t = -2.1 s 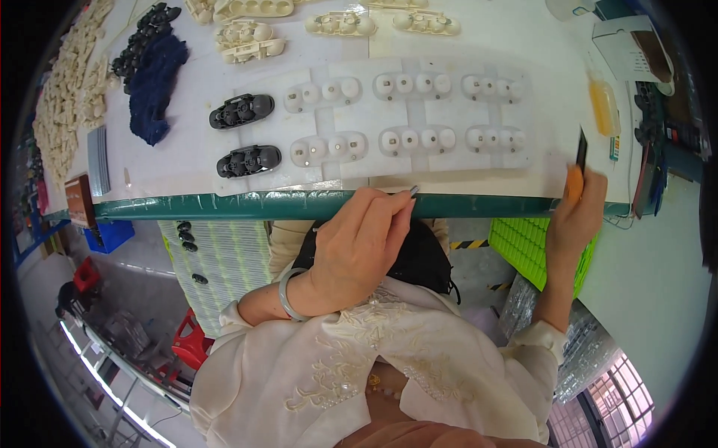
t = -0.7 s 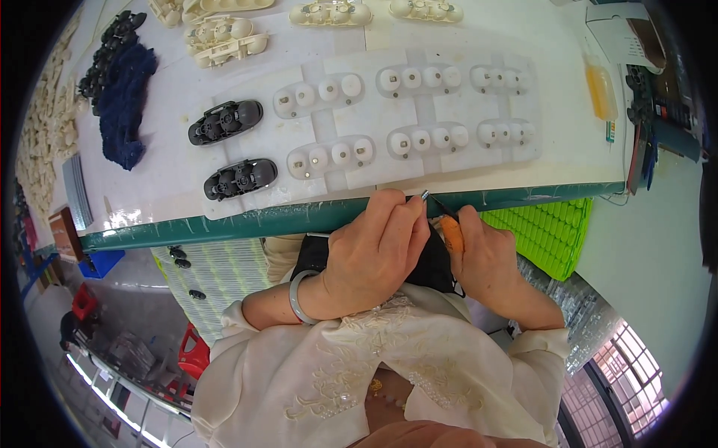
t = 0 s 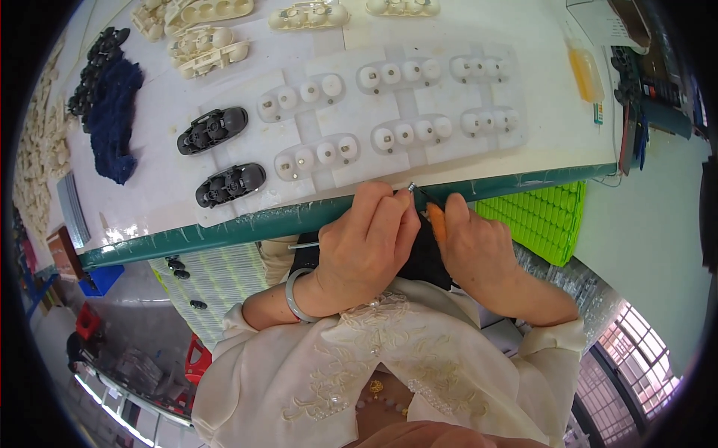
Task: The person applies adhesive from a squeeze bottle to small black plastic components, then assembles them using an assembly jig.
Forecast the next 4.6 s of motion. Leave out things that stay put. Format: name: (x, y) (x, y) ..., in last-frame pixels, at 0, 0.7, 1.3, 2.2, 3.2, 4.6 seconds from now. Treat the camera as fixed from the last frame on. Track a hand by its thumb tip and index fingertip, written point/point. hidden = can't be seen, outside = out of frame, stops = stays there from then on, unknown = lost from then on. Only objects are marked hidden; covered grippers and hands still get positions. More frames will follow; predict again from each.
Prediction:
black craft knife: (427, 205) (563, 143) (545, 129) stops
long silver rod of magnets: (404, 189) (395, 188) (257, 263) (283, 278) (128, 258) (116, 252)
left hand: (407, 204)/(406, 200) (400, 197)/(398, 196) (253, 278)/(243, 264) (280, 284)/(277, 249) (139, 237)/(132, 217) (136, 222)/(135, 210)
right hand: (435, 218)/(454, 222) (541, 155)/(555, 149) (518, 118)/(531, 87) (315, 282)/(262, 275) (162, 190)/(137, 185) (114, 102)/(100, 96)

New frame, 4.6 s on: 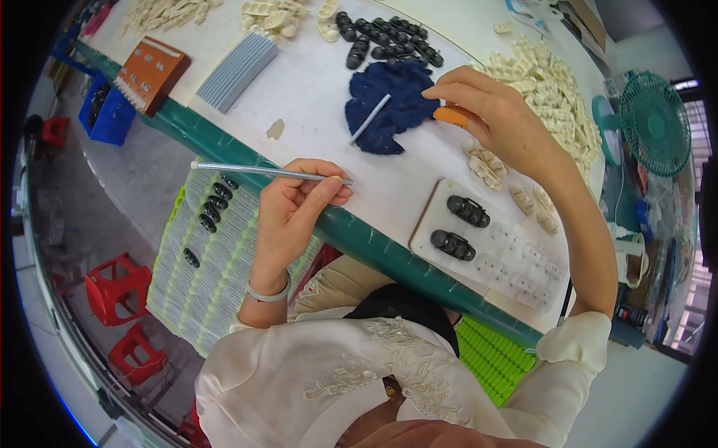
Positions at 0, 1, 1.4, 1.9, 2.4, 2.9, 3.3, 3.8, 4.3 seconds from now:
long silver rod of magnets: (269, 171) (456, 146) (462, 161) (495, 197) (482, 195) (480, 194) (481, 193) (469, 189) (464, 186)
left hand: (335, 183)/(338, 173) (471, 199)/(473, 185) (466, 204)/(470, 195) (494, 233)/(501, 227) (474, 210)/(482, 202) (470, 206)/(480, 201) (478, 205)/(485, 199) (475, 182)/(471, 168) (467, 196)/(464, 187)
right hand: (442, 120)/(435, 97) (484, 214)/(477, 209) (486, 211)/(479, 204) (483, 209)/(478, 210) (485, 206)/(479, 212) (486, 211)/(482, 213) (484, 208)/(484, 214) (481, 208)/(483, 215) (477, 211)/(480, 208)

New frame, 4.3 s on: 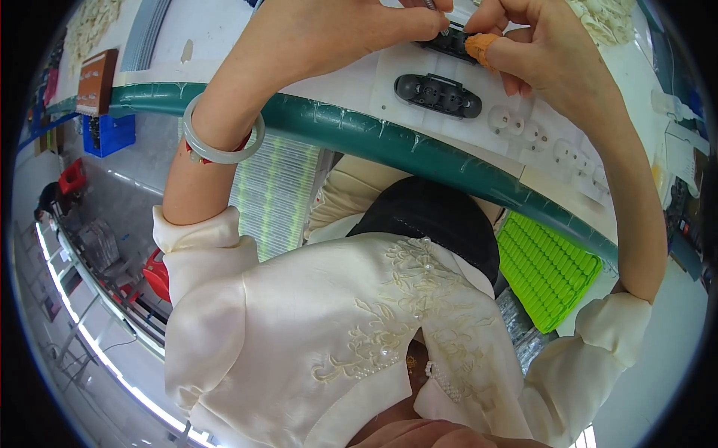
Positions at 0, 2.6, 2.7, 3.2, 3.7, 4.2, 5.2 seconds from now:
long silver rod of magnets: (430, 4) (348, 8) (349, 9) (373, 22) (359, 42) outside (368, 20)
left hand: (441, 19)/(431, 8) (446, 103)/(450, 77) (443, 100)/(445, 75) (436, 105)/(446, 93) (420, 99)/(436, 93) (409, 55)/(400, 31) (411, 86)/(411, 79)
right hand: (476, 47)/(481, 42) (450, 21)/(450, 32) (449, 21)/(449, 31) (460, 23)/(450, 21) (478, 105)/(463, 98) (466, 100)/(468, 96) (463, 91)/(465, 97)

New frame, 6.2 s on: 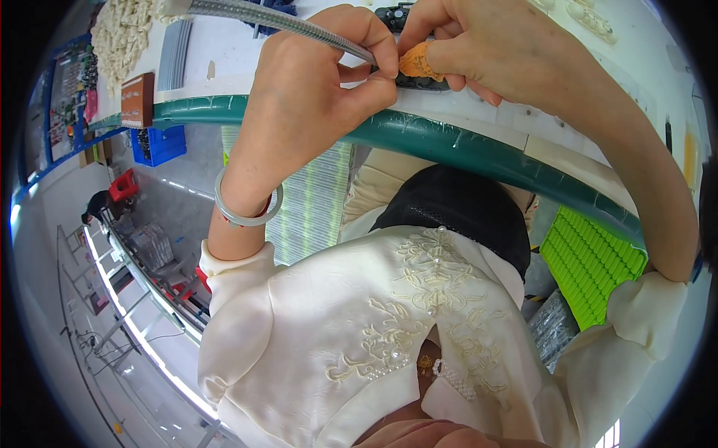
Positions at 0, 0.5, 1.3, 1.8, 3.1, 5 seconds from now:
long silver rod of magnets: (280, 20) (255, 49) (275, 101) (281, 79) stops
squeeze bottle of amber glue: (691, 155) (691, 155) (691, 155) (691, 155) hidden (529, 25)
left hand: (379, 77)/(379, 70) (376, 69)/(360, 65) (280, 60)/(277, 55) (373, 104)/(379, 84) (405, 103)/(344, 21) (402, 138)/(359, 153)
right hand: (419, 62)/(426, 74) (402, 54)/(429, 68) (430, 67)/(437, 69) (440, 66)/(442, 69) unknown

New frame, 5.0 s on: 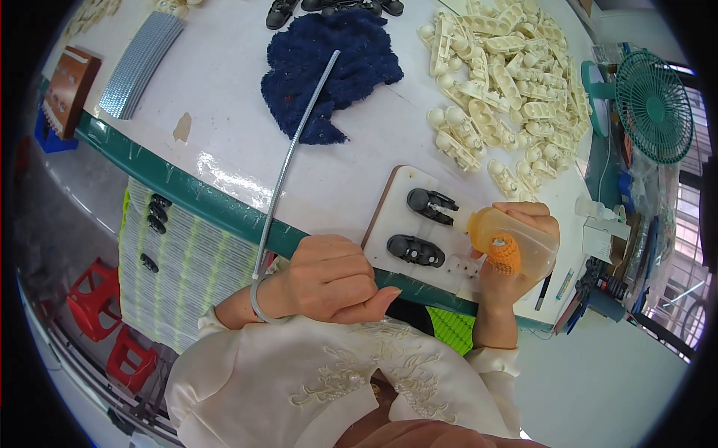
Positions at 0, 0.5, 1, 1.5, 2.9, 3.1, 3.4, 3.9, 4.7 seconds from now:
squeeze bottle of amber glue: (510, 240) (510, 238) (521, 243) (515, 242) (521, 273) (527, 278) (504, 301) (478, 301) (495, 307)
left hand: (389, 288)/(352, 296) (391, 288)/(352, 295) (387, 286)/(357, 293) (386, 282)/(350, 292) (375, 276)/(355, 285) (375, 273)/(354, 283) stops
right hand: (507, 231)/(512, 210) (505, 229)/(511, 210) (513, 232)/(518, 215) (499, 228)/(509, 214) (488, 279)/(511, 250) (491, 269)/(510, 253) (473, 284)/(495, 274) (446, 282)/(471, 275) (455, 291)/(479, 287)

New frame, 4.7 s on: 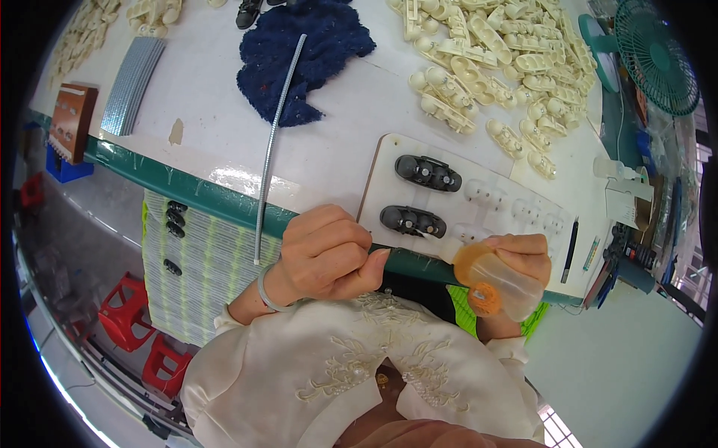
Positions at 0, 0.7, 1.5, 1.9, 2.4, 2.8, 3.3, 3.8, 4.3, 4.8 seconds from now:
squeeze bottle of amber glue: (497, 279) (496, 290) (495, 286) (538, 288) (599, 282) (595, 274) (596, 257) (598, 265) (583, 247) (587, 248)
black oval plastic component: (413, 222) (413, 222) (413, 222) (413, 222) (424, 219) (250, 240) (170, 278) (177, 266) stops
black oval plastic component: (427, 172) (427, 172) (427, 172) (427, 172) (427, 172) (427, 172) (427, 172) (427, 172) (427, 172) (355, 113)
left hand: (378, 247)/(353, 260) (377, 244)/(355, 258) (397, 255)/(393, 219) (391, 243)/(410, 207) (387, 227)/(406, 208) (245, 255)/(226, 231) (177, 282)/(172, 282) (181, 257)/(174, 270) (379, 188)/(414, 136) (308, 148)/(317, 98)
right hand: (463, 264)/(487, 258) (476, 277)/(494, 268) (470, 269)/(487, 267) (495, 275)/(528, 265) (596, 288)/(599, 265) (596, 278)/(605, 261) (595, 253)/(603, 240) (602, 269)/(611, 263) (582, 240)/(596, 236) (590, 246)/(604, 242)

